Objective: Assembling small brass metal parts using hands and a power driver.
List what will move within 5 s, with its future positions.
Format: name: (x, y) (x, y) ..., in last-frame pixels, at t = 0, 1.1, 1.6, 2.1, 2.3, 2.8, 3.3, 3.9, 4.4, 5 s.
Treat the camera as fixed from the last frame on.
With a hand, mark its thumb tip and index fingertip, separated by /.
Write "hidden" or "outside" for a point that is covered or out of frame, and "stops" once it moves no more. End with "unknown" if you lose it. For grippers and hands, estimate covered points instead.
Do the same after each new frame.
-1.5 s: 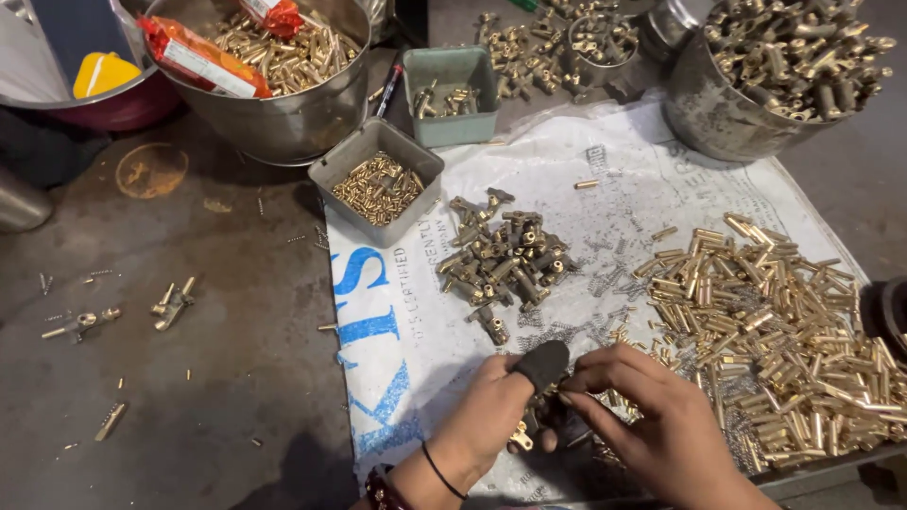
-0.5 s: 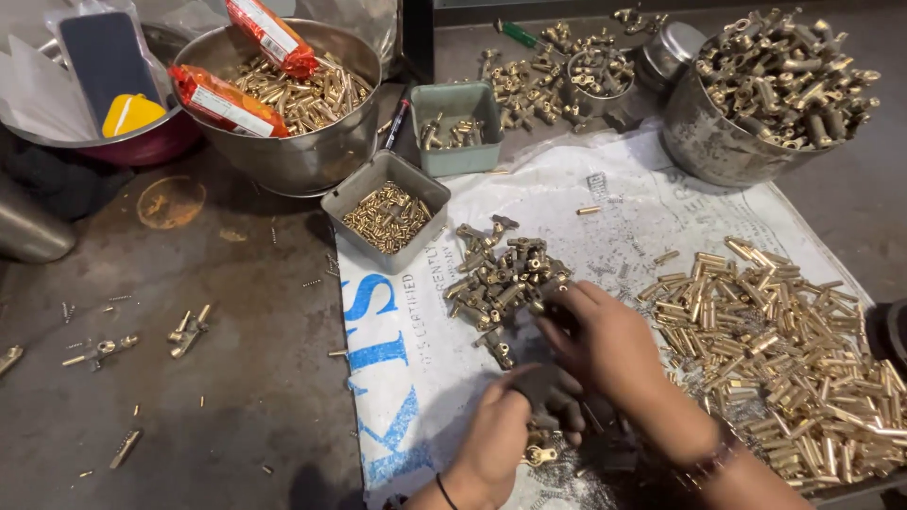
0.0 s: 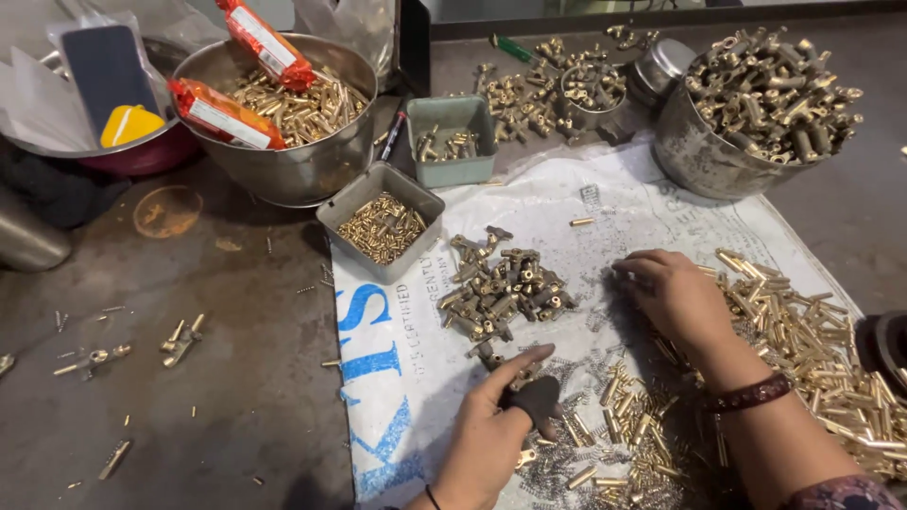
bunch of brass housings: (524, 385) (550, 417) (547, 418) (542, 394) (543, 401) (556, 408) (564, 422) (565, 471) (557, 442) (541, 430)
left hand: (544, 392)/(555, 356) (561, 431)/(564, 403) (562, 432)/(562, 407) (550, 413)/(566, 384) (559, 417)/(565, 401) (569, 431)/(578, 415) (566, 445)/(568, 414) (586, 452)/(594, 461) (560, 404)/(582, 427) (528, 383)/(553, 407)
right hand: (629, 286)/(621, 265) (579, 414)/(578, 395) (588, 424)/(579, 393) (630, 407)/(605, 376) (622, 406)/(609, 371) (612, 400)/(610, 380) (606, 406)/(597, 386) (604, 456)/(590, 421) (658, 369)/(647, 346) (607, 418)/(589, 384)

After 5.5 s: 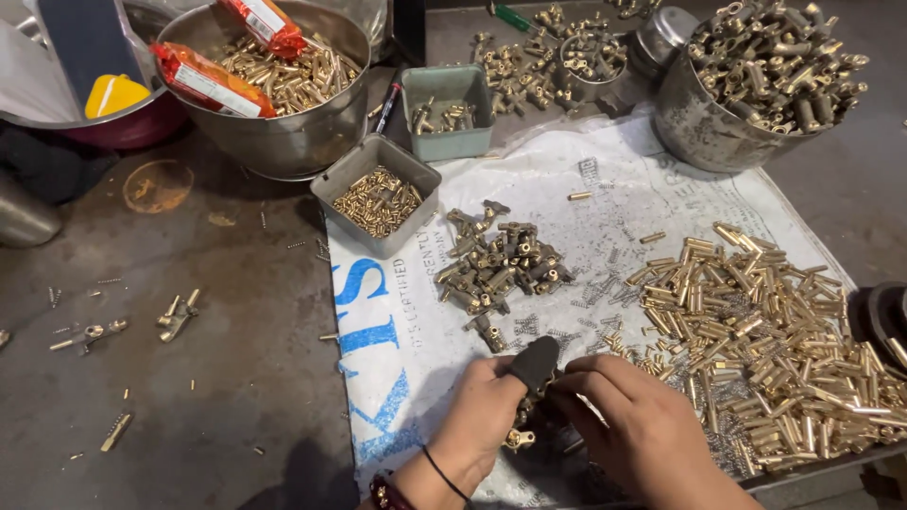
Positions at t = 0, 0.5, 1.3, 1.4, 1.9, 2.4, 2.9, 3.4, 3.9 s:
bunch of brass housings: (527, 411) (294, 328) (132, 380) stops
bunch of brass housings: hidden hidden hidden (456, 275) (582, 374) (554, 381) (536, 376) (558, 399) (565, 413)
left hand: (533, 364)/(547, 374) (321, 335)/(311, 317) (447, 307)/(462, 287) (446, 309)/(458, 279) (561, 380)/(576, 360) (570, 400)/(570, 369) (559, 391)/(551, 367) (553, 429)/(566, 398) (563, 440)/(573, 419)
right hand: (566, 407)/(561, 384) (627, 379)/(639, 362) (591, 338)/(590, 317) (582, 331)/(585, 316) (633, 372)/(627, 350) (589, 385)/(590, 371) (626, 370)/(627, 356) (615, 394)/(622, 369) (599, 398)/(588, 384)

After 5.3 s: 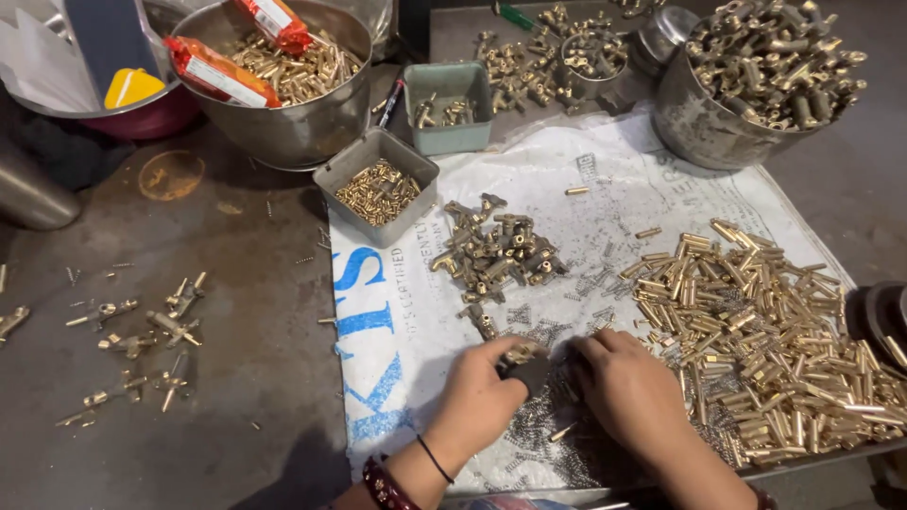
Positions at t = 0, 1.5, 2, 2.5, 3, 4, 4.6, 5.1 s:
bunch of brass housings: (520, 356) (546, 376) (553, 395) (537, 404) (527, 395) (528, 398) (548, 422) (565, 420)
flanged brass housing: (479, 320) (479, 320) (479, 320) (479, 320) (479, 320) (479, 320) (523, 300) hidden
left hand: (530, 373)/(542, 350) (543, 402)/(560, 379) (555, 429)/(560, 416) (545, 378)/(559, 407) (531, 373)/(551, 381) (527, 358)/(545, 382) (576, 444)/(588, 439) (584, 447)/(595, 428)
right hand: (575, 368)/(572, 343) (616, 385)/(605, 354) (580, 394)/(576, 378) (644, 329)/(635, 313) (614, 326)/(616, 308) (552, 397)/(554, 380) (530, 309)/(529, 289) (524, 301)/(516, 286)

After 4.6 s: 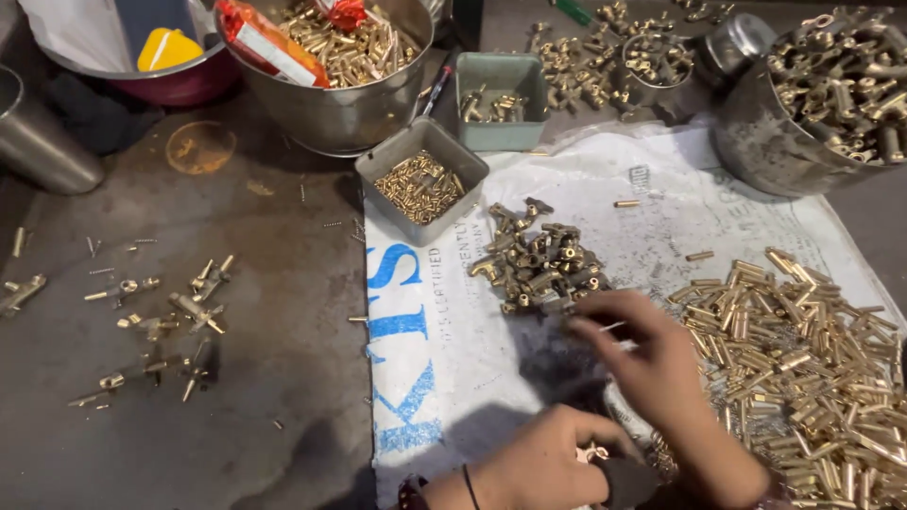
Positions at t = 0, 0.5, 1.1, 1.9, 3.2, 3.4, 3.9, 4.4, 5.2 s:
bunch of brass housings: (592, 455) (612, 455) (577, 390) (550, 357) (588, 416) (599, 422) (598, 428) (566, 422) (556, 437)
left hand: (624, 484)/(635, 477) (631, 487)/(642, 466) (585, 421)/(594, 398) (551, 372)/(565, 350) (591, 439)/(597, 405) (594, 450)/(609, 419) (591, 462)/(621, 441) (581, 380)/(595, 416) (561, 377)/(585, 415)
right hand: (581, 332)/(581, 310) (571, 320)/(563, 303) (596, 349)/(594, 324) (605, 427)/(611, 406) (632, 408)/(619, 392) (636, 404)/(623, 393) (628, 414)/(619, 405) (636, 435)/(631, 405) (616, 436)/(612, 417)

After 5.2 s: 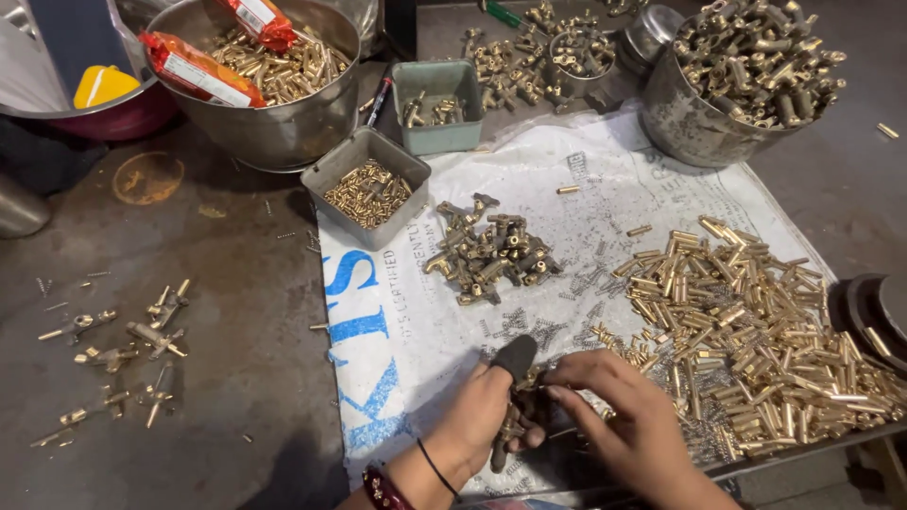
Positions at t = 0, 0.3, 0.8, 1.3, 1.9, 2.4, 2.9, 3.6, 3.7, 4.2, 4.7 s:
bunch of brass housings: (519, 411) (520, 415) (435, 339) (162, 317) stops
bunch of brass housings: hidden hidden hidden hidden (463, 324) (561, 360) (551, 376) (537, 361) (540, 358) (550, 364) (552, 366)
left hand: (519, 354)/(543, 386) (521, 372)/(539, 380) (423, 330)/(434, 331) (458, 321)/(464, 290) (446, 336)/(447, 316) (569, 385)/(568, 357) (563, 397)/(567, 367) (546, 383)/(545, 360) (543, 385)/(547, 358) (552, 398)/(571, 367) (548, 398)/(558, 377)
right hand: (569, 400)/(564, 383) (555, 400)/(557, 379) (578, 384)/(586, 373) (585, 381)/(589, 367) (616, 321)/(615, 303) (609, 328)/(613, 309) (582, 373)/(581, 359) (670, 323)/(674, 300) (668, 323)/(672, 299) (608, 369)/(599, 346) (603, 371)/(591, 346)

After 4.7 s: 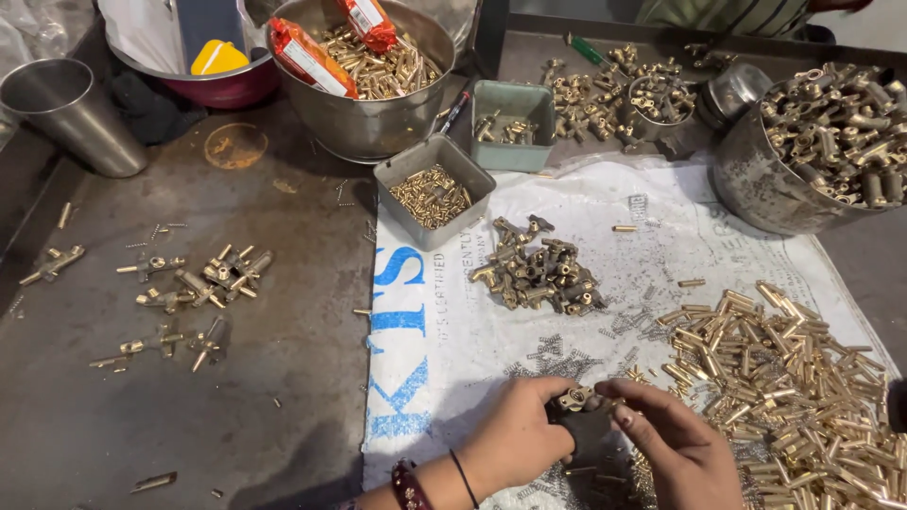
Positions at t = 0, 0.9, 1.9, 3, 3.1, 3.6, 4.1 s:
bunch of brass housings: (578, 401) (577, 452) (566, 433) (559, 416) (558, 415) (552, 407) (554, 415)
left hand: (569, 431)/(582, 413) (592, 435)/(596, 446) (572, 402)/(572, 418) (564, 373)/(574, 420) (565, 373)/(575, 419) (543, 379)/(559, 407) (542, 385)/(562, 403)
right hand: (628, 417)/(619, 389) (620, 444)/(608, 414) (603, 404)/(593, 362) (632, 385)/(631, 369) (633, 385)/(631, 368) (568, 429)/(570, 401) (574, 418)/(576, 399)

